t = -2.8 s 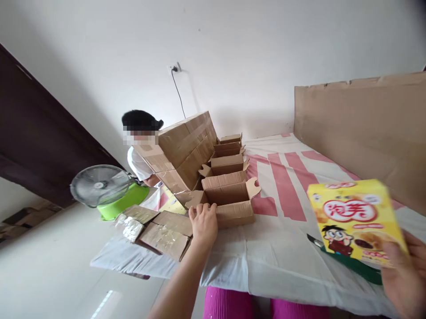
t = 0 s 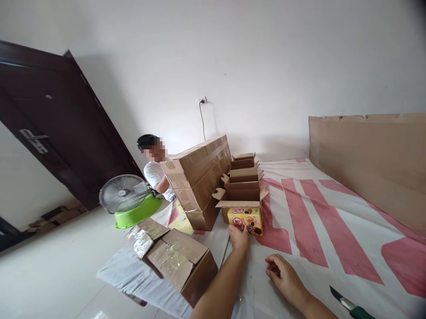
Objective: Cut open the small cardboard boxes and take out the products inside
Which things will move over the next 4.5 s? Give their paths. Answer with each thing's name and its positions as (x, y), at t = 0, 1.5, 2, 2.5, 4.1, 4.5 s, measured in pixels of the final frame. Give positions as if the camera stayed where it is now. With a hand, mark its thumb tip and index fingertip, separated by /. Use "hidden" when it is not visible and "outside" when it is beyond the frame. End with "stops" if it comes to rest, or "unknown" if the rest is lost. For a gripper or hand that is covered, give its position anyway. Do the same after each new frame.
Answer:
yellow snack box: (245, 221) (245, 212) stops
small taped cardboard box: (182, 264) hidden hidden (286, 282) (281, 279) (276, 279)
small crumpled taped cardboard box: (146, 237) (146, 237) (146, 237) (148, 236) (189, 240) (188, 240)
right hand: (269, 270)/(265, 264) (246, 291)/(244, 270) unknown

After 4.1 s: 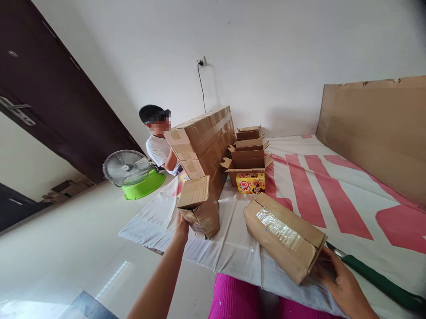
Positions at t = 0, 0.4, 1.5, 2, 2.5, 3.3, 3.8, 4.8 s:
small taped cardboard box: (284, 237) (283, 235) (296, 248) (297, 241) (298, 243) (312, 246) (312, 246) (301, 245)
green utility knife: (376, 279) (376, 279) (285, 225) (328, 237) (377, 239) hidden hidden (392, 281)
left hand: (184, 207)/(187, 205) (250, 231)/(246, 213) (269, 248)/(280, 241) (269, 247)/(279, 241) (269, 258)/(280, 252) (264, 248)/(261, 233) (262, 240)/(261, 236) outside/(280, 317)
right hand: (316, 267)/(316, 248) (308, 278)/(327, 248) (295, 228)/(284, 218) (344, 238)/(330, 232) (390, 243)/(378, 230) (361, 271)/(360, 266) (352, 271)/(350, 270) outside

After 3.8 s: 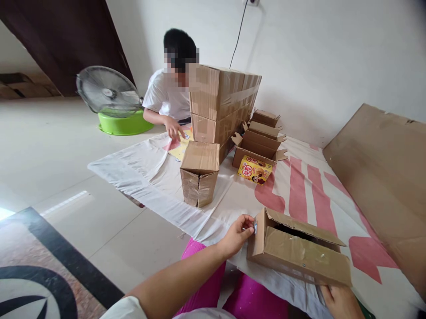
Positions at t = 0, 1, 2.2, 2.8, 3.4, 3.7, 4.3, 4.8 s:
small taped cardboard box: (300, 249) (297, 248) (297, 248) (303, 261) (303, 261) (304, 257) (296, 241) (294, 246)
blue snack bag: hidden hidden hidden (305, 250) (305, 250) (305, 250) (292, 243) (296, 244)
left hand: (257, 229)/(253, 224) (256, 303)/(254, 299) unknown
right hand: (318, 276)/(313, 273) outside/(271, 307) outside (358, 290)/(330, 272) (340, 264)/(334, 246) (329, 262)/(331, 226) (306, 255)/(301, 244) (310, 241)/(302, 243)

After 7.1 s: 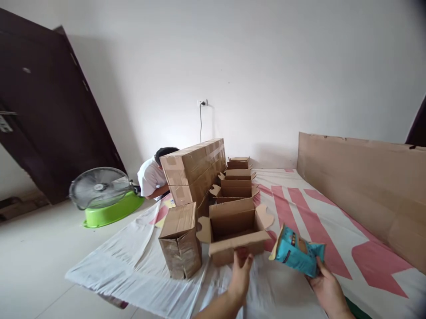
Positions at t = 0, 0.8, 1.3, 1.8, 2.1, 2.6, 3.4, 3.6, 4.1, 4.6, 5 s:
small taped cardboard box: (236, 232) (232, 210) (231, 206) stops
small crumpled taped cardboard box: (180, 240) (180, 240) (180, 240) (180, 240) (180, 240) (187, 235) (208, 284) (236, 291) (255, 302) (270, 294) (271, 291)
green utility knife: (357, 310) (357, 310) (357, 310) (357, 310) (357, 310) (357, 310) (357, 310) (357, 310) (364, 317) (348, 289) (303, 255)
blue snack bag: (298, 252) (280, 265) (269, 276) (225, 233) stops
left hand: (253, 254)/(247, 253) (242, 240)/(238, 231) (250, 277)/(248, 255) (223, 251)/(213, 233) (208, 270)/(211, 261) (177, 247)/(175, 248) (188, 243)/(185, 248) (210, 250)/(205, 255) (221, 262)/(218, 271) (239, 271)/(241, 275) (239, 270)/(251, 268)
right hand: (316, 254)/(308, 244) (299, 263)/(292, 258) (286, 275)/(285, 275) (288, 273)/(284, 275) (287, 276)/(285, 277) (286, 277)/(285, 276) (288, 277)/(284, 276) (289, 274)/(286, 274) (329, 282)/(331, 279) (339, 279)/(340, 280) (305, 255)/(306, 254)

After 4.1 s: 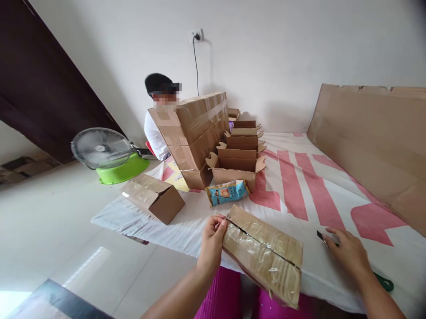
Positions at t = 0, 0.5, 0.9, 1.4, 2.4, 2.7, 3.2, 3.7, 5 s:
small crumpled taped cardboard box: (262, 254) (282, 251) (285, 249) (280, 250) (283, 245) (285, 244) (282, 248) (284, 247) (287, 256)
green utility knife: (359, 264) (349, 243) (322, 221) (285, 230) (348, 234) (371, 241) (308, 230) (347, 242) (354, 257)
left hand: (227, 218)/(224, 224) (245, 226)/(246, 228) (245, 225)/(256, 223) (252, 230)/(258, 232) (251, 232)/(258, 231) (251, 232)/(258, 231) (251, 233)/(258, 227) (251, 233)/(258, 231) (246, 262)/(255, 264)
right hand: (325, 234)/(326, 231) (336, 233)/(336, 233) (316, 217)/(314, 215) (275, 223)/(270, 229) (308, 231)/(298, 238) (319, 230)/(309, 237) (275, 229)/(268, 231) (304, 234)/(293, 237) (342, 245)/(341, 253)

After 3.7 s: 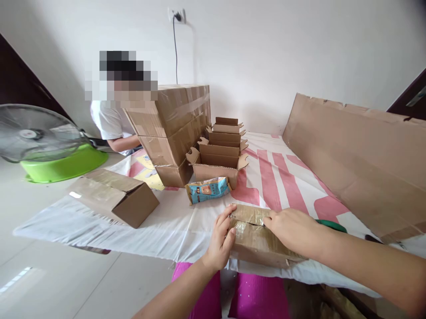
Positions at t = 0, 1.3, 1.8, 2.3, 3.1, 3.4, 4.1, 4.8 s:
small crumpled taped cardboard box: (264, 237) (267, 245) (273, 240) (270, 241) (229, 231) (248, 242) (253, 232) (255, 231)
green utility knife: (319, 225) (318, 239) hidden hidden (335, 243) stops
left hand: (234, 228)/(240, 226) (229, 256)/(238, 257) (223, 270)/(230, 258) (225, 271)/(223, 237) (206, 231)/(203, 227) (221, 244)/(222, 241) (247, 240)/(251, 235) (213, 213)/(208, 204)
right hand: (281, 224)/(272, 228) (309, 231)/(308, 237) (298, 242)/(293, 230) (301, 235)/(297, 234) (275, 258)/(275, 236) (293, 239)/(290, 237) (249, 263)/(255, 239) (277, 230)/(279, 209)

